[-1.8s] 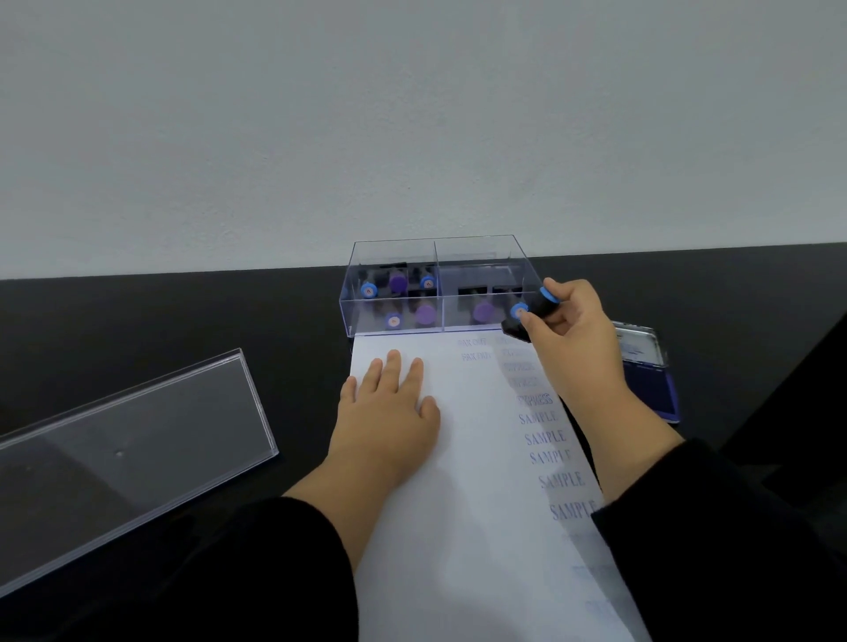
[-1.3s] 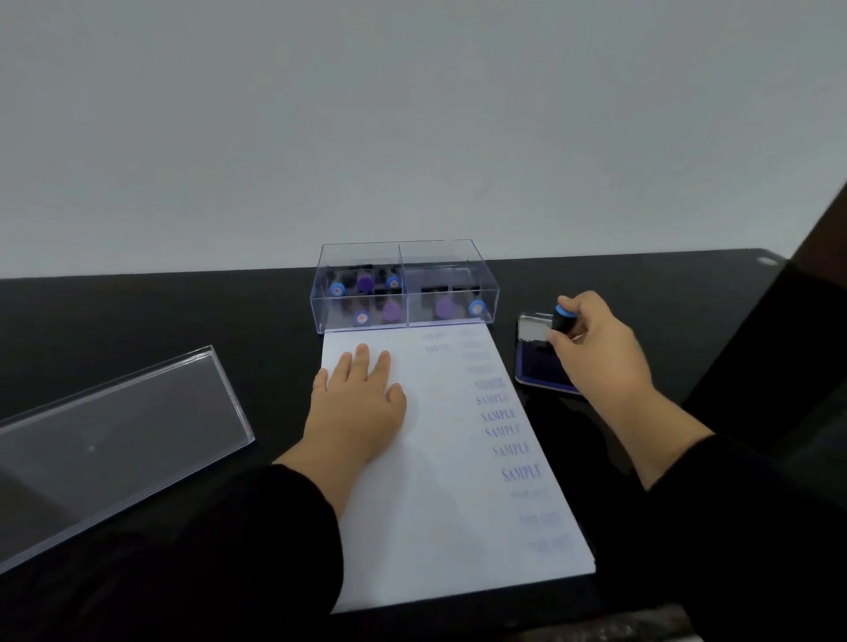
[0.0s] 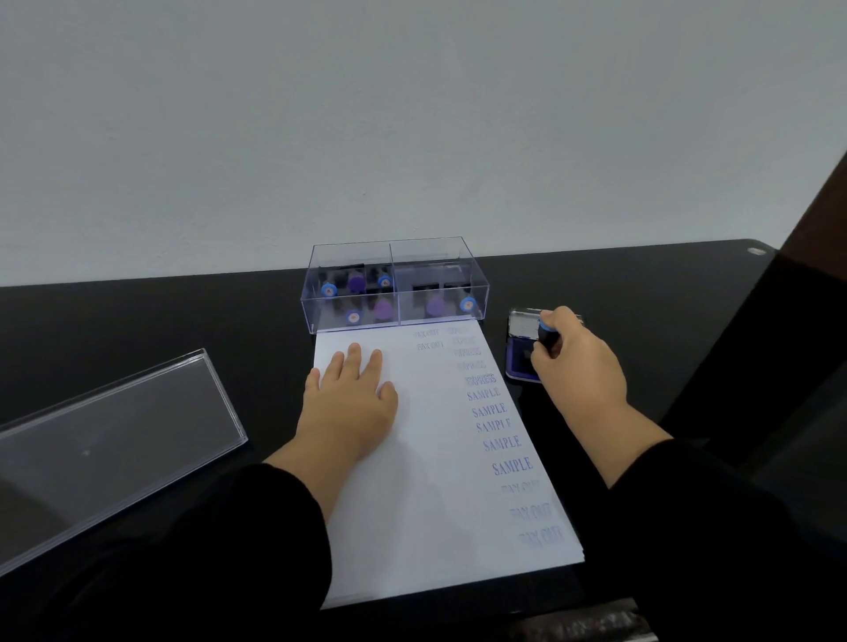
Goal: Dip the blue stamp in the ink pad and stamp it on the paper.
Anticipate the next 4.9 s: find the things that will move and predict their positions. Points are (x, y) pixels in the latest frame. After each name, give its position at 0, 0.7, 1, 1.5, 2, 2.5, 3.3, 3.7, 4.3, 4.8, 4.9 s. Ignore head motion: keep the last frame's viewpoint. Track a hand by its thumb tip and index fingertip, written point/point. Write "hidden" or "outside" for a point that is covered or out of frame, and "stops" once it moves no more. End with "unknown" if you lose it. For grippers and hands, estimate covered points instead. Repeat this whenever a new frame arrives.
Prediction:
black stamp with light blue cap: (545, 340) (523, 314) (458, 309) (438, 333) (435, 336) (437, 335) (436, 335) (437, 335) (436, 335) (470, 307) (473, 307)
right hand: (542, 342)/(541, 320) (515, 314)/(518, 293) (451, 310)/(454, 288) (434, 331)/(430, 305) (432, 334)/(428, 313) (434, 334)/(431, 316) (434, 331)/(429, 310) (434, 332)/(429, 310) (434, 332)/(429, 313) (460, 307)/(469, 285) (463, 306)/(475, 283)

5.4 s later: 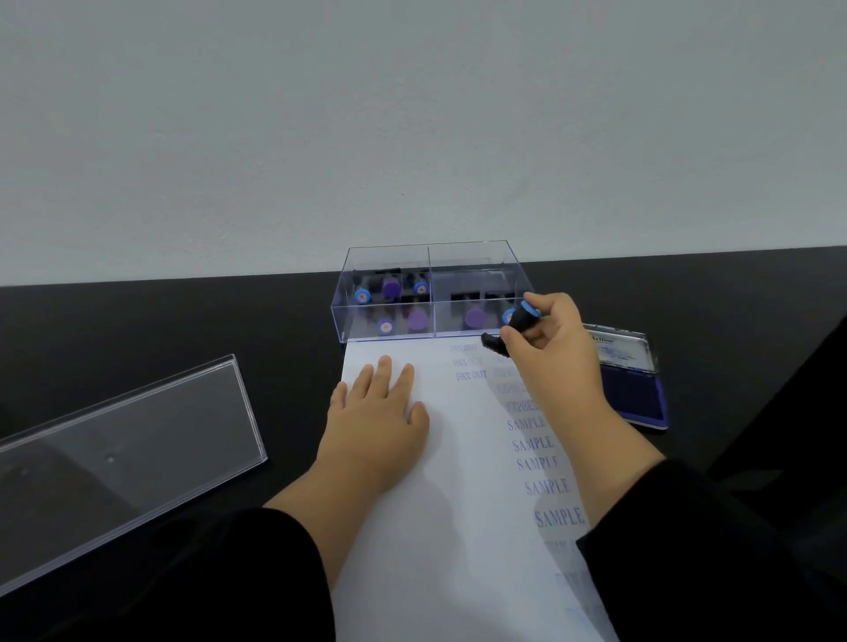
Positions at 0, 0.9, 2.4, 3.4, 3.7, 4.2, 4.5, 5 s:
black stamp with light blue cap: (516, 324) (512, 305) (451, 295) (452, 306) (455, 320) stops
left hand: (413, 394)/(407, 354) (401, 386)/(395, 355) (390, 278)/(382, 256) stops
right hand: (504, 323)/(519, 296) (494, 311)/(515, 287) (441, 307)/(437, 295) (451, 313)/(445, 299) (454, 312)/(449, 310) (449, 302)/(449, 299) (418, 248)/(416, 247) (404, 264)/(410, 269)

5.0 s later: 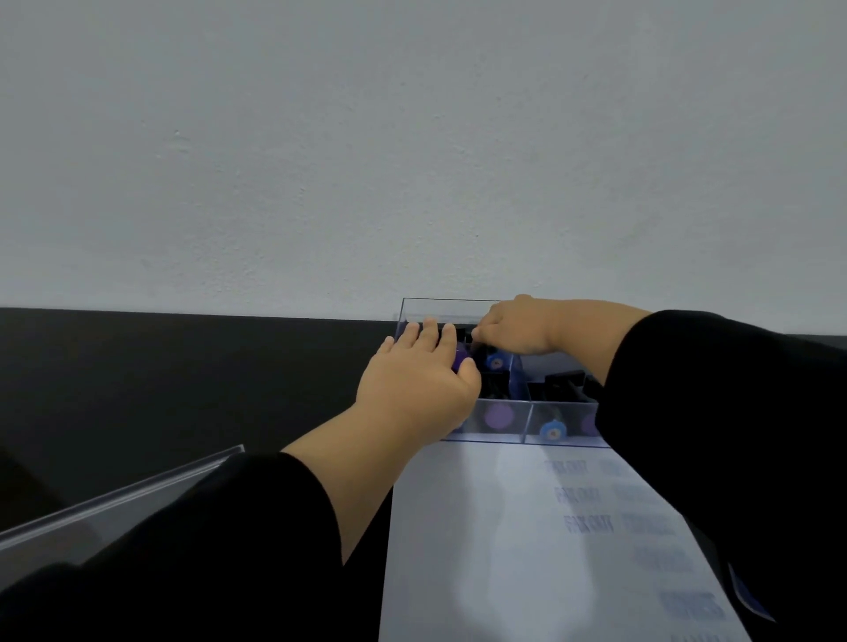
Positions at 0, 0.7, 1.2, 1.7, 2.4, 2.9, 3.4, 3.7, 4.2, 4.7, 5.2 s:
black stamp with dark blue cap: (494, 355) (489, 338) (507, 295) (660, 356) outside (836, 546) (828, 549) (832, 553) (734, 508) (629, 521) (611, 527)
left hand: (463, 350)/(447, 317) (457, 351)/(443, 315) (458, 353)/(437, 316) (504, 425)/(480, 354) (527, 626)/(492, 522) (525, 623)/(495, 521) (514, 602)/(489, 505) (519, 603)/(474, 499) (505, 591)/(472, 490) stops
right hand: (475, 329)/(477, 332) (478, 318)/(466, 327) (511, 273)/(506, 305) (659, 364)/(635, 374) outside (820, 533)/(837, 519) (821, 547)/(831, 523) (822, 556)/(837, 528) (718, 504)/(727, 469) (613, 515)/(616, 448) (596, 531)/(589, 469)

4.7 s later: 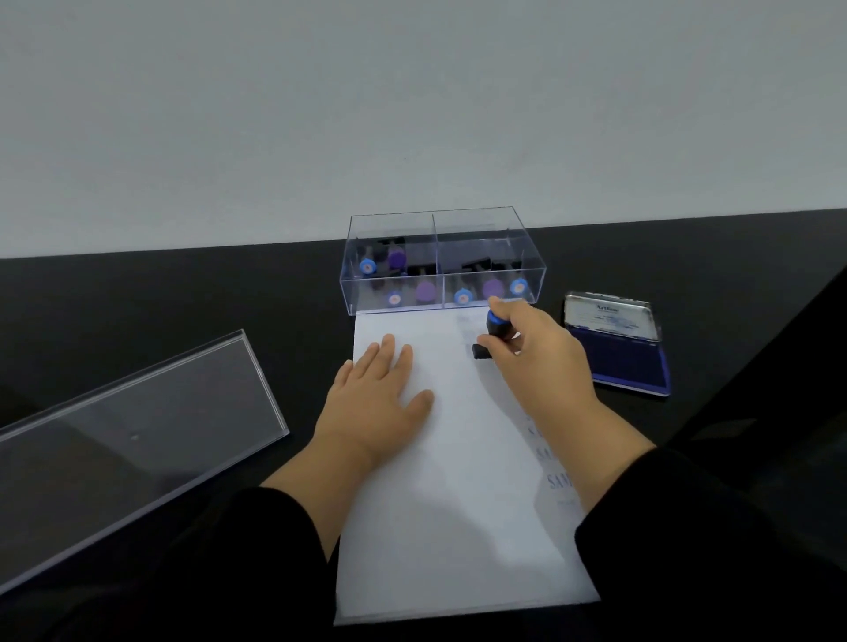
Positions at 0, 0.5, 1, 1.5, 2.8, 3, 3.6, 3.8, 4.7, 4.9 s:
black stamp with dark blue cap: (495, 332) (488, 340) (489, 341) (532, 315) (532, 315) (532, 314) (532, 315) (532, 315) (616, 323) (630, 327)
right hand: (485, 329)/(489, 292) (477, 342)/(476, 310) (480, 340)/(481, 310) (517, 312)/(530, 295) (518, 310)/(531, 282) (518, 312)/(530, 282) (517, 312)/(530, 284) (517, 312)/(530, 283) (599, 326)/(607, 304) (615, 330)/(625, 309)

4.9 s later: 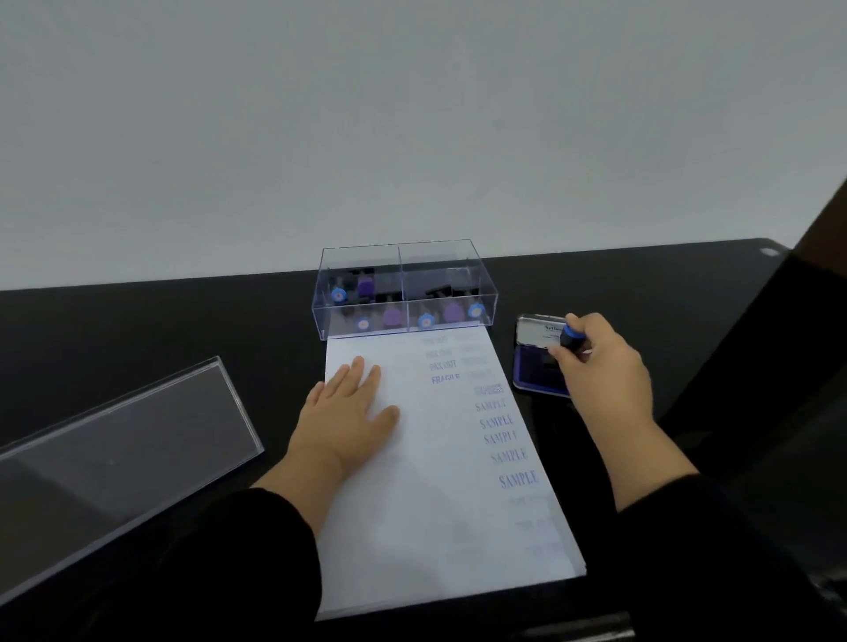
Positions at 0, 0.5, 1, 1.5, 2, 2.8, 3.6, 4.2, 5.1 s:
black stamp with dark blue cap: (568, 343) (559, 351) (557, 352) (558, 354) (493, 354) (452, 373) (489, 352) (515, 356) (518, 350)
right hand: (556, 346)/(563, 328) (548, 352)/(555, 330) (550, 354)/(556, 330) (552, 357)/(557, 332) (483, 357)/(488, 334) (444, 375)/(442, 346) (477, 353)/(488, 324) (500, 360)/(515, 323) (504, 354)/(517, 317)

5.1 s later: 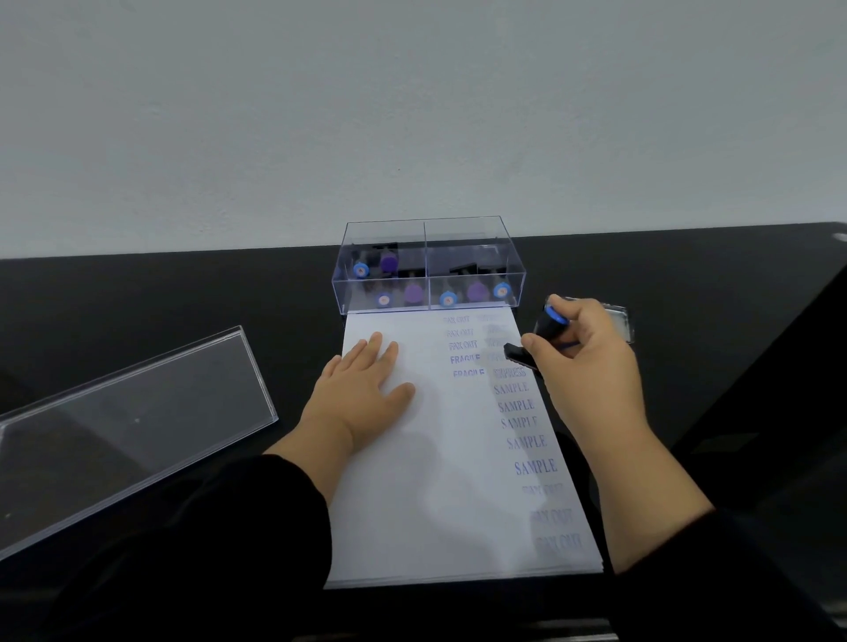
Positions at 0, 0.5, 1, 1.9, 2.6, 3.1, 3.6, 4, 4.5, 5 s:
black stamp with dark blue cap: (543, 331) (540, 331) (539, 331) (586, 332) (583, 334) (583, 335) (566, 328) (494, 350) (478, 367) (476, 368)
right hand: (527, 334)/(544, 295) (523, 333)/(540, 296) (523, 334)/(538, 297) (578, 334)/(583, 304) (576, 337)/(582, 309) (577, 338)/(582, 310) (558, 332)/(564, 305) (485, 353)/(490, 323) (468, 369)/(467, 333) (469, 372)/(467, 341)

